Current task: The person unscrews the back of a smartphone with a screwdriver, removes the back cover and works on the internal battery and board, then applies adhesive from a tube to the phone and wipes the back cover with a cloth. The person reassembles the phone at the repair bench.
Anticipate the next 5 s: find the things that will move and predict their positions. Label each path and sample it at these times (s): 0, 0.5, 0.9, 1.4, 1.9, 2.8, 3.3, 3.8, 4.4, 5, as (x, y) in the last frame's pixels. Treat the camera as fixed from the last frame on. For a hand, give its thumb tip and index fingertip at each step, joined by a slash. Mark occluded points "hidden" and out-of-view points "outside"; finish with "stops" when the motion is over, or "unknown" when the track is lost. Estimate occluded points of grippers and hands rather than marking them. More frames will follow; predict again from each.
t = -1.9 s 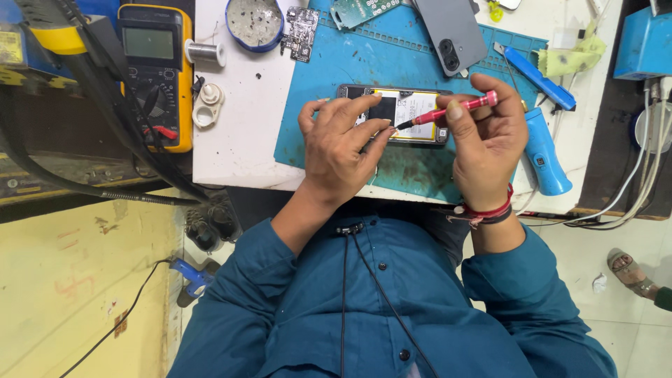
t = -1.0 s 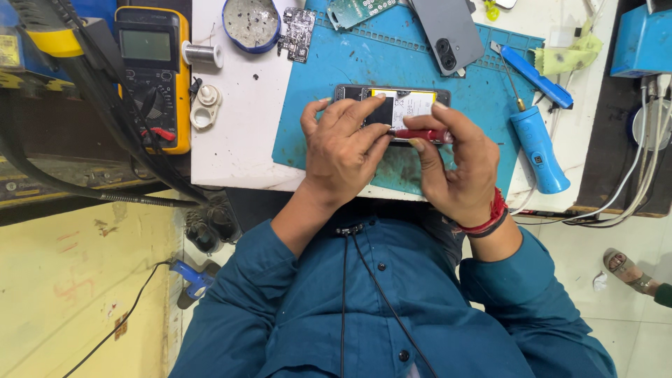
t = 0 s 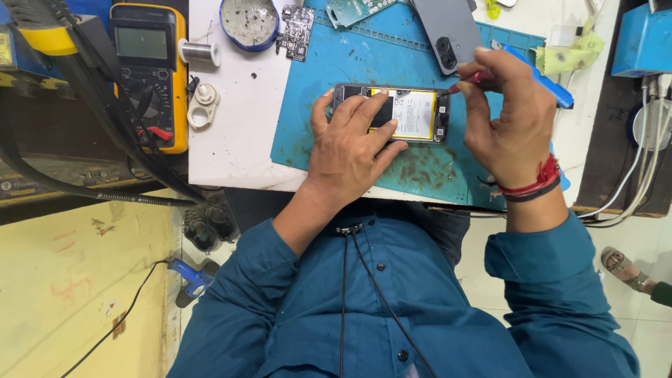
red precision screwdriver: (472, 80) (472, 79) (475, 76) (457, 85) (463, 81) (399, 47) (433, 108) (432, 121) (433, 124) (425, 125)
left hand: (401, 147)/(392, 126) (400, 147)/(391, 128) (402, 147)/(393, 126) (400, 147)/(391, 126) (401, 148)/(393, 127) (398, 139)/(390, 124) (379, 126)/(373, 110) (383, 130)/(380, 123) (388, 136)/(384, 128) (387, 138)/(383, 130)
right hand: (464, 78)/(482, 56) (461, 86)/(486, 75) (467, 79)/(485, 70) (457, 79)/(487, 71) (457, 82)/(483, 71) (395, 50)/(409, 30) (433, 115)/(457, 97) (432, 128)/(450, 102) (428, 129)/(448, 100) (421, 127)/(437, 96)

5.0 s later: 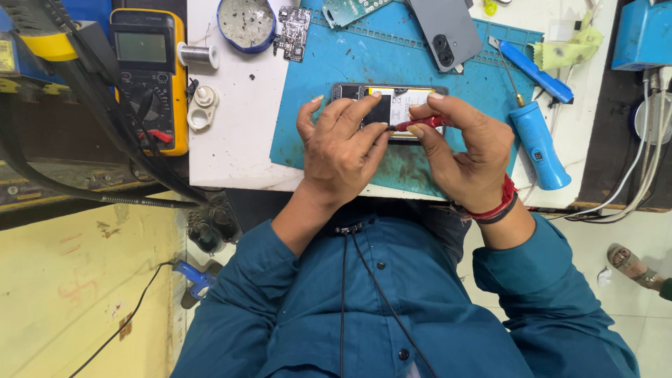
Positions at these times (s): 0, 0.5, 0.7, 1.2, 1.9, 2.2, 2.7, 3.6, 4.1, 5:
red precision screwdriver: (422, 123) (484, 104) (481, 104) (484, 105) (479, 109) (470, 113) (473, 114) (392, 48) (402, 56) (436, 100)
left hand: (385, 137)/(381, 128) (401, 145)/(390, 123) (400, 146)/(390, 124) (400, 145)/(391, 123) (400, 146)/(391, 124) (399, 145)/(390, 125) (401, 145)/(391, 123) (363, 117)/(342, 102) (370, 119)/(350, 92) (379, 127)/(376, 117)
right hand: (419, 125)/(433, 94) (484, 102)/(502, 69) (479, 104)/(494, 74) (464, 108)/(488, 98) (474, 117)/(497, 107) (476, 114)/(507, 108) (469, 117)/(494, 107) (388, 51)/(402, 26) (401, 56)/(416, 41) (451, 95)/(472, 69)

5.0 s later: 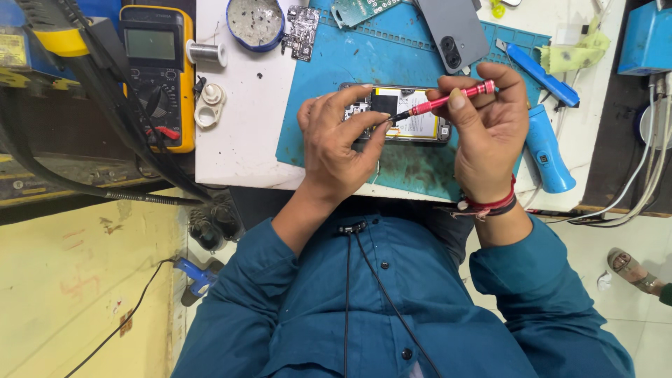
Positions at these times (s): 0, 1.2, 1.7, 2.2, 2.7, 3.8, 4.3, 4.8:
red precision screwdriver: (443, 102) (489, 100) (485, 103) (491, 99) (474, 107) (467, 111) (462, 101) (551, 42)
opened smartphone with exposed battery: (395, 113) (397, 115) (397, 116) (397, 117) (411, 121) stops
grey phone back cover: (455, 31) (455, 31) (455, 31) (455, 31) (455, 31) (455, 31) (455, 31) (511, 14)
left hand: (386, 128)/(384, 118) (407, 151)/(400, 128) (407, 151)/(400, 128) (409, 150)/(403, 123) (271, 100)/(251, 73) (314, 112)/(275, 69) (274, 116)/(254, 87) (331, 114)/(330, 99)
right hand: (458, 97)/(480, 72) (490, 99)/(507, 72) (476, 98)/(491, 83) (479, 105)/(504, 93) (481, 106)/(507, 95) (460, 116)/(491, 94) (453, 103)/(481, 90) (549, 53)/(571, 41)

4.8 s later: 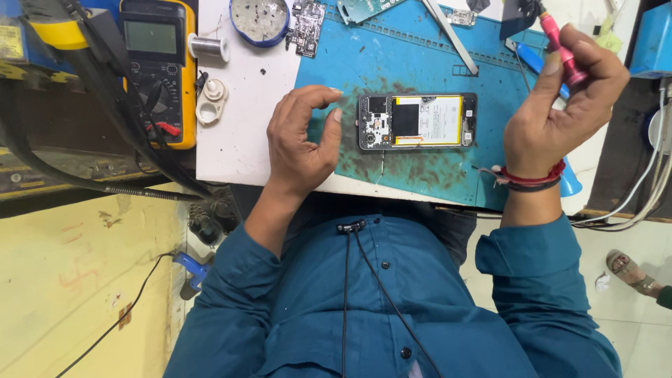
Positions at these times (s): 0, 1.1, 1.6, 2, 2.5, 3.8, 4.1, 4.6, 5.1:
red precision screwdriver: (559, 44) hidden hidden hidden (500, 81) stops
opened smartphone with exposed battery: (417, 122) (417, 122) (426, 124) (434, 125) (448, 78) (366, 140) (360, 139) (361, 140) (364, 144)
grey phone back cover: (520, 16) (480, 24) stops
small black SIM tray: (463, 70) (463, 70) (463, 70) (474, 83) (533, 110) (419, 180) (437, 175) (424, 182) (420, 183)
left hand: (334, 112)/(333, 97) (364, 36)/(349, 20) (409, 151)/(413, 87) (421, 154)/(410, 91) (426, 124)/(419, 56) (360, 148)/(385, 120) (356, 147)/(379, 119) (358, 148)/(381, 119) (367, 155)/(387, 126)
right hand: (557, 55)/(580, 43) (468, 84)/(482, 73) (467, 81)/(478, 69) (477, 75)/(489, 61) (532, 112)/(534, 100) (426, 180)/(435, 166) (437, 183)/(451, 170) (431, 187)/(445, 174) (430, 182)/(438, 171)

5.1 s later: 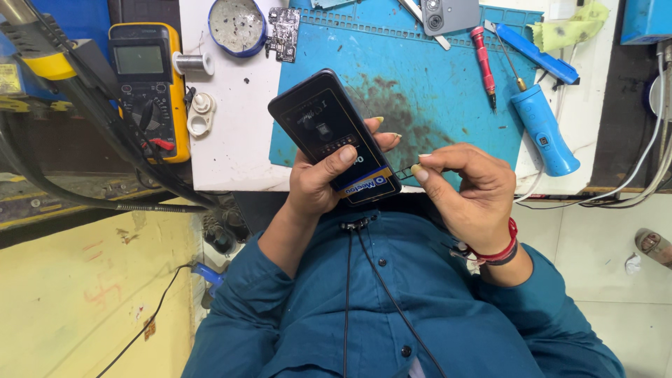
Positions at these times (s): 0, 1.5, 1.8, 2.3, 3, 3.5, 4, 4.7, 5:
opened smartphone with exposed battery: (334, 138) (406, 117) (402, 121) (393, 121) (388, 105) (388, 105) (401, 101) stops
blue rotary glue remover tool: (545, 131) (545, 131) (545, 131) (545, 131) (536, 112) (492, 209) (460, 214) (454, 213) (450, 209)
left hand: (351, 150)/(371, 119) (355, 136)/(368, 122) (376, 173)/(365, 120) (375, 164)/(334, 78) (380, 190)/(360, 151) (393, 174)/(395, 128) (411, 168)/(390, 101) (413, 167)/(390, 109) (413, 166)/(391, 108)
right hand: (420, 173)/(426, 161) (463, 133)/(452, 112) (476, 139)/(473, 118) (399, 137)/(422, 92) (524, 117)/(556, 90) (470, 216)/(488, 182) (442, 222)/(466, 196) (437, 219)/(460, 194) (434, 214)/(458, 189)

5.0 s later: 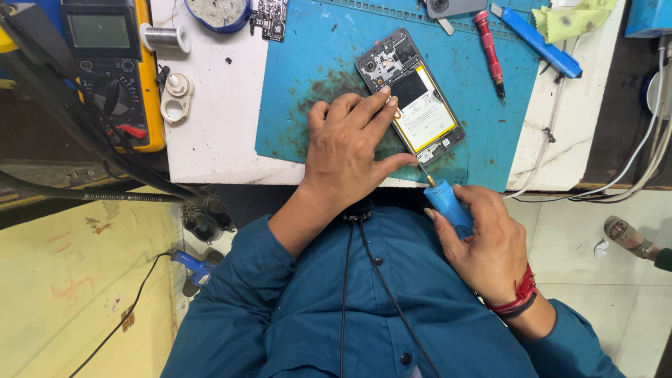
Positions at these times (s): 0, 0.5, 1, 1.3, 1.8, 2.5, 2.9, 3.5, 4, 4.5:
blue rotary glue remover tool: (449, 209) (447, 204) (451, 193) (442, 185) (448, 192) (454, 201) (461, 212) (472, 228) (461, 221) (456, 217)
left hand: (413, 163)/(392, 102) (415, 164)/(392, 95) (405, 165)/(381, 116) (406, 175)/(386, 123) (404, 176)/(389, 128) (399, 187)/(398, 138) (394, 201)/(402, 148) stops
right hand: (432, 213)/(458, 188) (431, 210)/(456, 185) (434, 200)/(462, 174) (429, 195)/(452, 167) (435, 200)/(457, 174) (440, 209)/(463, 183) (447, 221)/(469, 194) (459, 238)/(478, 214) (448, 229)/(471, 204) (443, 227)/(468, 201)

